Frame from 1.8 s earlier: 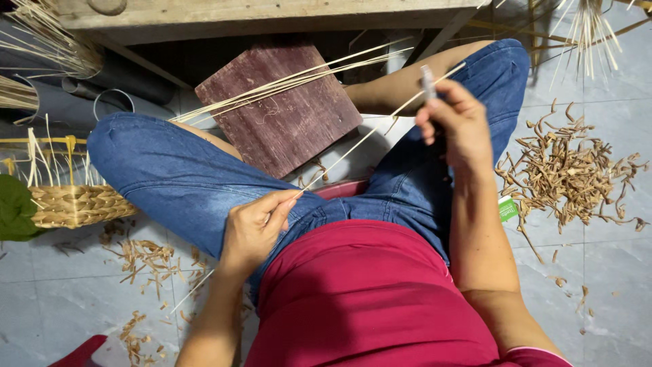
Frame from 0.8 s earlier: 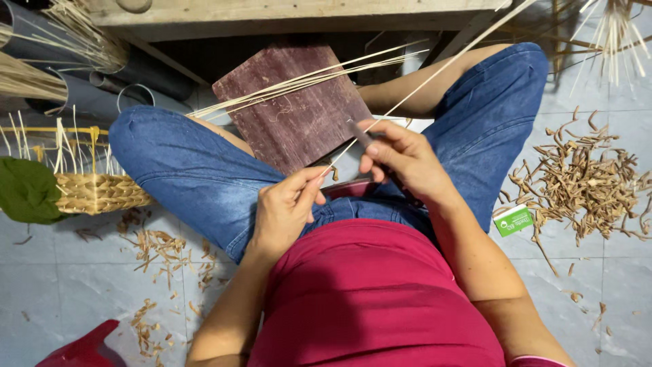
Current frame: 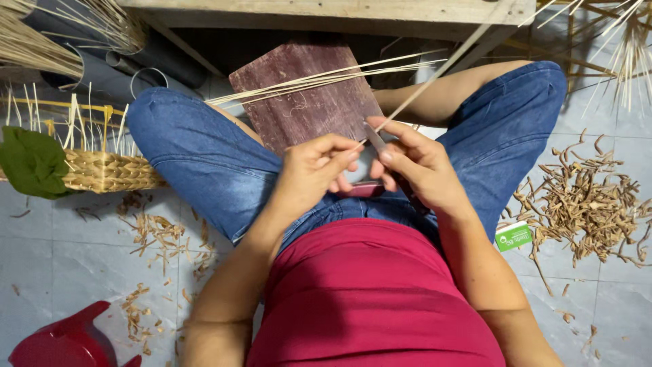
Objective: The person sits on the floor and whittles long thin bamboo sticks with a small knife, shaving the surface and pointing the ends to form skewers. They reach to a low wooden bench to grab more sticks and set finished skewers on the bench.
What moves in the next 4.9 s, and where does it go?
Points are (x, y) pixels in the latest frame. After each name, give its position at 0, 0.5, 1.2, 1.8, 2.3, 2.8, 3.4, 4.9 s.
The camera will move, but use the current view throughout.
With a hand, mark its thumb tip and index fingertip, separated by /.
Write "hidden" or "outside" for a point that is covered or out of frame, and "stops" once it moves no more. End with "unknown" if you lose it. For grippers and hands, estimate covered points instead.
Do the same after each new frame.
small knife with black handle: (392, 166) (395, 156) (434, 166) (375, 163) (507, 134) (372, 173) (431, 147) (437, 146)
long thin bamboo stick: (428, 83) (433, 87) (407, 94) (411, 102) (442, 118) (429, 102) (435, 106) (417, 117)
left hand: (351, 156)/(359, 148) (335, 166)/(341, 160) (320, 171)/(329, 164) (325, 183)/(330, 179) (244, 211)/(251, 206) (334, 175)/(341, 168) (292, 187)/(298, 179) (281, 206)/(295, 198)
right hand: (391, 153)/(382, 124) (394, 141)/(389, 113) (430, 137)/(428, 110) (370, 157)/(360, 139) (514, 103)/(518, 86) (368, 170)/(355, 150) (427, 122)/(420, 107) (433, 123)/(426, 102)

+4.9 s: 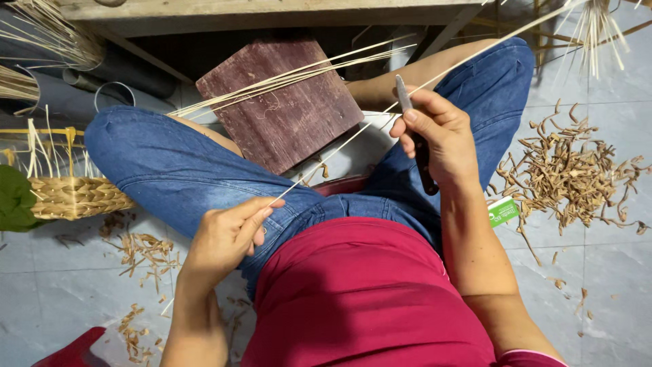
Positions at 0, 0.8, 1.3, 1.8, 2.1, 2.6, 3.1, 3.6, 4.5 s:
small knife with black handle: (416, 133) (402, 139) (384, 150) (436, 131) (372, 158) (420, 157) (377, 153) (451, 117) (378, 157)
long thin bamboo stick: (392, 106) (353, 138) (343, 146) (318, 148) (336, 153) (324, 156) (326, 163) (312, 165) (344, 147)
left hand: (266, 211)/(279, 202) (310, 184)/(322, 172) (333, 160)/(346, 153) (309, 162)/(320, 155) (328, 167)/(338, 157) (313, 169)/(330, 167) (326, 166)/(330, 163) (305, 178)/(313, 180) (314, 174)/(320, 171)
right hand: (409, 110)/(400, 90) (395, 118)/(383, 101) (374, 135)/(360, 116) (432, 103)/(429, 72) (363, 145)/(350, 128) (407, 135)/(393, 106) (367, 138)/(356, 121) (454, 86)/(450, 65) (368, 144)/(355, 129)

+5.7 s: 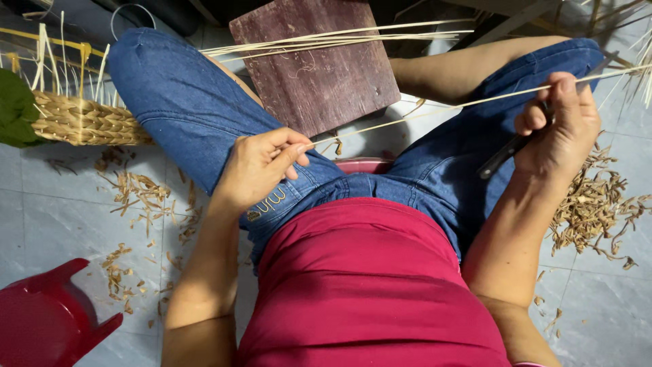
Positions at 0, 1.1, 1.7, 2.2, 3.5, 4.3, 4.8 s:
small knife with black handle: (545, 118) (386, 155) (400, 140) (375, 144) (385, 133) (391, 135) (423, 121)
long thin bamboo stick: (464, 105) (424, 85) (406, 90) (399, 82) (368, 111) (351, 122) (344, 138)
left hand: (302, 146)/(309, 144) (322, 158)/(337, 164) (307, 171)/(317, 168) (323, 163)/(335, 146) (350, 138)/(362, 134) (355, 133)/(366, 132) (342, 148)/(354, 149)
right hand: (571, 80)/(557, 87) (377, 142)/(366, 125) (393, 118)/(385, 103) (370, 131)/(359, 113) (380, 120)/(370, 103) (384, 116)/(375, 99) (417, 98)/(410, 83)

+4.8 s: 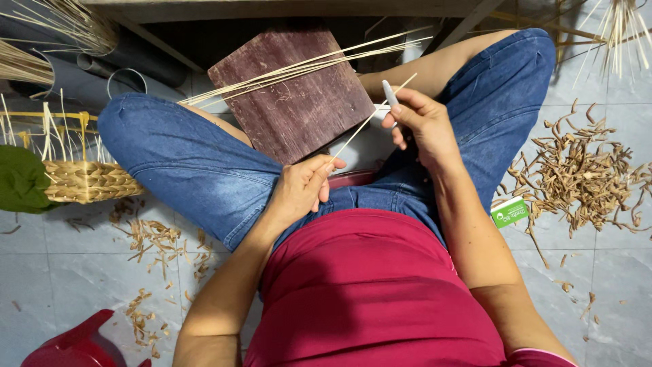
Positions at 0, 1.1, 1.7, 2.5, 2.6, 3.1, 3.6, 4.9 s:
small knife with black handle: (404, 126) (454, 112) (445, 73) (409, 98) (407, 102) (390, 122) (383, 122) (370, 141)
long thin bamboo stick: (338, 154) (401, 99) (301, 56) (310, 84) hidden hidden hidden hidden
left hand: (330, 165)/(343, 164) (294, 178)/(305, 170) (58, 101)/(59, 97) (166, 131)/(163, 131) (162, 138)/(159, 136) (186, 158)/(183, 158) (131, 151)/(133, 152) outside
right hand: (394, 106)/(385, 93) (454, 81)/(448, 68) (454, 36)/(452, 23) (408, 75)/(401, 75) (404, 79)/(396, 80) (382, 94)/(371, 91) (374, 94)/(363, 94) (356, 127)/(346, 126)

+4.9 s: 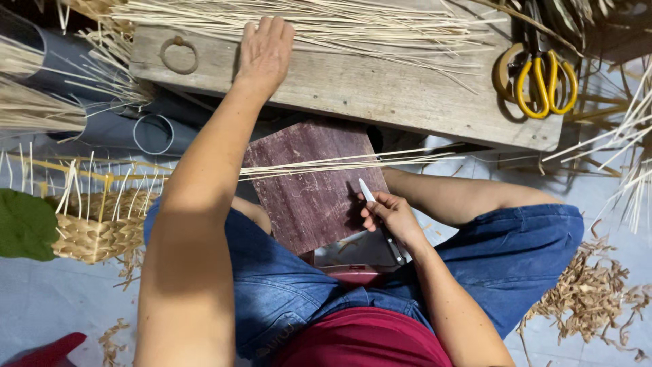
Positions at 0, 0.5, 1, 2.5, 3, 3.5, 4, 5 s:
small knife with black handle: (381, 219) (381, 214) (376, 218) (449, 215) (438, 235) (389, 239) (465, 210) (417, 230)
long thin bamboo stick: hidden hidden (340, 134) (367, 226) (360, 183) (410, 195) (369, 229) (398, 208)
left hand: (287, 39)/(292, 30) (323, 7)/(335, 2) (312, 143)/(312, 134) (275, 266)/(286, 267) (286, 252)/(296, 251) (306, 255)/(315, 256) (290, 266)/(298, 270) (315, 259)/(325, 261)
right hand: (370, 203)/(359, 198) (372, 199)/(362, 192) (368, 208)/(357, 188) (454, 199)/(447, 178) (445, 218)/(432, 188) (386, 226)/(373, 207) (473, 192)/(463, 177) (419, 214)/(409, 194)

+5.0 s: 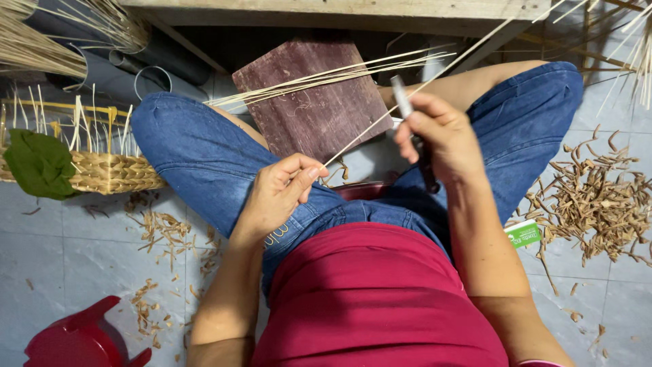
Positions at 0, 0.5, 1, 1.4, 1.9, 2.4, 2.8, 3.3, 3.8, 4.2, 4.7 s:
small knife with black handle: (415, 134) (496, 115) (371, 163) (471, 133) (408, 149) (394, 160) (399, 151) (510, 110) (382, 154) (495, 111) (416, 172)
long thin bamboo stick: (392, 109) (361, 109) (354, 140) (347, 141) (357, 143) (353, 142) (355, 141) (347, 142) (366, 137) (348, 126) (126, 53)
left hand: (316, 171)/(326, 175) (305, 167)/(317, 171) (326, 163)/(331, 163) (319, 165)/(325, 166) (323, 169)/(328, 166) (321, 170)/(327, 169) (318, 171)/(323, 171) (308, 175)/(314, 174) (322, 175)/(330, 177) (281, 191)/(291, 193) outside
right hand: (415, 115)/(403, 98) (504, 91)/(512, 62) (372, 163)/(354, 134) (467, 117)/(474, 73) (408, 143)/(395, 113) (392, 154)/(385, 114) (397, 145)/(409, 92) (524, 84)/(545, 51) (379, 142)/(368, 122) (507, 83)/(502, 72) (416, 156)/(398, 149)

